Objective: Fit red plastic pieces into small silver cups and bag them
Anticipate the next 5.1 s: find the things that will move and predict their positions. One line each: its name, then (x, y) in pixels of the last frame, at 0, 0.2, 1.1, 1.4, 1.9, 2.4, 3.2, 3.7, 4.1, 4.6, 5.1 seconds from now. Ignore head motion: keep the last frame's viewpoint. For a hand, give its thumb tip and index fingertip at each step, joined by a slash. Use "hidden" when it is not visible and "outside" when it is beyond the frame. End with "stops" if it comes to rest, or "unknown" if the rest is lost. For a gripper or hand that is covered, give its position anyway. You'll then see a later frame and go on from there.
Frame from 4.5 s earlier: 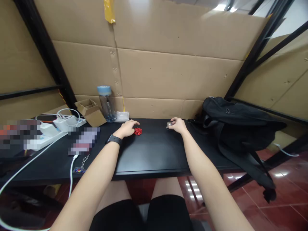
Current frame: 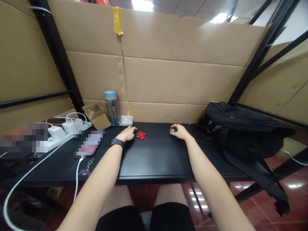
small silver cup: hidden hidden hidden (172, 131) (158, 125) (152, 127) (155, 130) (155, 135) (158, 140) stops
red plastic piece: hidden hidden hidden (148, 130) (150, 128) (151, 127) (154, 130) (157, 134) (158, 138) stops
left hand: (132, 135)/(137, 130) (134, 135)/(140, 131) (146, 132)/(146, 133) (149, 130)/(148, 130) (150, 129)/(150, 129) (151, 127)/(151, 128) (152, 129)/(153, 128) (152, 132)/(154, 130) (145, 137)/(145, 134) (144, 139)/(145, 138) (149, 131)/(149, 132)
right hand: (171, 133)/(171, 128) (165, 134)/(163, 129) (171, 131)/(171, 128) (172, 132)/(171, 127) (158, 129)/(160, 122) (152, 131)/(154, 126) (156, 131)/(156, 132) (159, 133)/(159, 134) (169, 132)/(169, 127) (172, 135)/(171, 130) (170, 131)/(168, 126)

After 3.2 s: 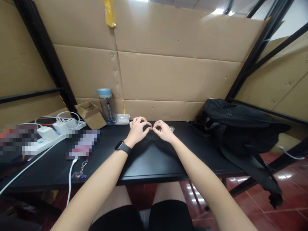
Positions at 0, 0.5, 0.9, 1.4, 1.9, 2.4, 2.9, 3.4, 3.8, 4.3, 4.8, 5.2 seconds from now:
small silver cup: (152, 128) (152, 134) (156, 138) stops
small silver cup: hidden hidden (169, 128) (170, 129) (168, 124) (152, 127) (152, 127) (153, 128) (155, 134) (159, 132) stops
red plastic piece: (152, 128) (154, 132) (156, 136) stops
red plastic piece: hidden hidden hidden hidden (146, 128) (150, 127) (151, 127) (153, 128) (155, 131) (161, 131) stops
left hand: (150, 127)/(150, 126) (149, 130)/(151, 128) (142, 136)/(142, 133) (141, 138)/(142, 137) (146, 129)/(146, 130) (149, 127)/(150, 127) (150, 128)/(150, 128) (151, 128)/(151, 128) (155, 135)/(155, 132) (141, 132)/(145, 130) (122, 123)/(124, 118) (122, 122)/(123, 121)
right hand: (153, 129)/(153, 130) (156, 131)/(156, 132) (167, 130)/(167, 125) (170, 132)/(169, 128) (167, 130)/(166, 123) (151, 133)/(154, 125) (151, 132)/(154, 128) (153, 129)/(153, 130) (156, 130)/(156, 131) (163, 129)/(163, 130) stops

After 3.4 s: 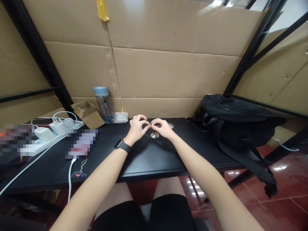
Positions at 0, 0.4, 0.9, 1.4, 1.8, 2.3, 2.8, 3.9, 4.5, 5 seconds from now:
small silver cup: (155, 135) (155, 135) (155, 135) (155, 135) (155, 135) (155, 135) (155, 135) (154, 124) (151, 119) (154, 120)
small silver cup: (151, 126) (153, 131) (158, 129) (159, 130) (159, 130) (159, 130) (159, 130) (162, 131) (165, 114) (156, 120)
red plastic piece: (151, 125) (153, 128) (160, 128) (159, 129) (159, 129) (159, 129) hidden hidden hidden hidden
small clear plastic bag: hidden hidden hidden hidden hidden (119, 116) (155, 123) stops
left hand: (150, 125)/(149, 126) (154, 133)/(154, 129) (140, 130)/(144, 128) (120, 121)/(122, 117) (120, 120)/(121, 119) (121, 113)/(122, 113) (150, 119)/(153, 120) (153, 122)/(153, 124) (148, 118)/(148, 120) (151, 118)/(152, 120)
right hand: (151, 126)/(152, 127) (155, 127)/(155, 128) (161, 126)/(162, 127) (163, 126)/(162, 125) (162, 127)/(161, 125) (163, 126)/(162, 124) (159, 129)/(157, 124) (164, 131)/(164, 131) (166, 115)/(166, 116) (158, 121)/(158, 121)

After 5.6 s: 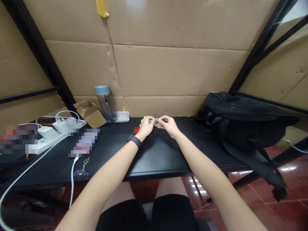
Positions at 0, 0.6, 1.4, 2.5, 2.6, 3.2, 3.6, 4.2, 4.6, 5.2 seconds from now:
small silver cup: (156, 121) (157, 120) (165, 117) hidden hidden hidden hidden hidden hidden hidden
small silver cup: (157, 121) (159, 120) (166, 117) hidden hidden hidden hidden hidden hidden hidden
small clear plastic bag: (156, 123) (156, 123) (156, 123) (157, 126) (157, 126) (155, 126) (154, 126) (154, 128) (155, 128) (151, 127)
left hand: (154, 119)/(155, 121) (154, 120)/(154, 122) (154, 127)/(155, 123) (155, 130)/(156, 129) (156, 129)/(154, 130) (155, 132)/(156, 129) (155, 132)/(156, 128) (156, 135)/(152, 120) (155, 137)/(154, 123) (144, 128)/(151, 123)
right hand: (158, 120)/(160, 121) (156, 125)/(157, 116) (163, 120)/(164, 113) (161, 135)/(163, 131) (159, 134)/(163, 131) (159, 133)/(160, 133) (156, 131)/(156, 129) (156, 127)/(156, 124) (156, 128)/(159, 126) (157, 133)/(155, 127)

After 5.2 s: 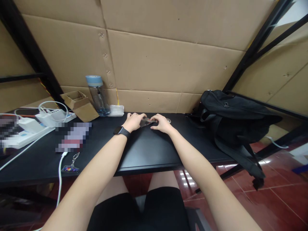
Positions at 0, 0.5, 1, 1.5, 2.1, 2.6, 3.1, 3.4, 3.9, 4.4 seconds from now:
red plastic piece: hidden hidden hidden hidden hidden hidden hidden hidden (138, 113) (145, 116)
small clear plastic bag: (146, 122) (153, 122) (153, 121) (154, 124) (153, 125) (151, 122) (144, 116) stops
left hand: (139, 123)/(147, 118) (149, 124)/(149, 123) (146, 123)/(146, 117) (150, 126)/(150, 127) (150, 125)/(147, 127) (153, 130)/(156, 127) (138, 118)/(142, 116) (134, 123)/(135, 123) (138, 116)/(138, 116) (145, 117)/(144, 115)
right hand: (152, 128)/(150, 122) (156, 124)/(155, 123) (157, 123)/(155, 117) (156, 126)/(152, 124) (157, 125)/(156, 121) (155, 124)/(155, 123) (164, 122)/(163, 119) (166, 124)/(164, 119) stops

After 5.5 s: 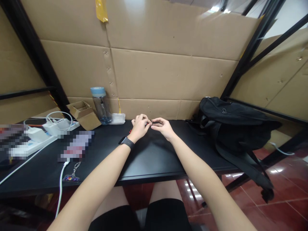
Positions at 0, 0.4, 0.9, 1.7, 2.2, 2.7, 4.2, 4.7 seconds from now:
small silver cup: (152, 123) (152, 123) (153, 125) (155, 129) (152, 133) stops
small silver cup: hidden hidden hidden hidden hidden hidden (166, 124) (152, 123)
red plastic piece: (151, 123) (152, 123) (153, 125) (154, 129) (155, 132) stops
red plastic piece: hidden hidden hidden hidden hidden hidden (138, 128) (148, 123)
left hand: (151, 124)/(151, 125) (151, 125)/(151, 126) (152, 126)/(152, 127) (153, 134)/(154, 128) (145, 125)/(145, 124) (117, 121)/(118, 122) (139, 130)/(138, 131) (148, 125)/(148, 124)
right hand: (152, 128)/(154, 122) (153, 128)/(154, 125) (153, 129)/(153, 130) (155, 130)/(154, 131) (156, 132)/(155, 132) (157, 131)/(156, 130) (166, 127)/(164, 123) (152, 127)/(153, 119)

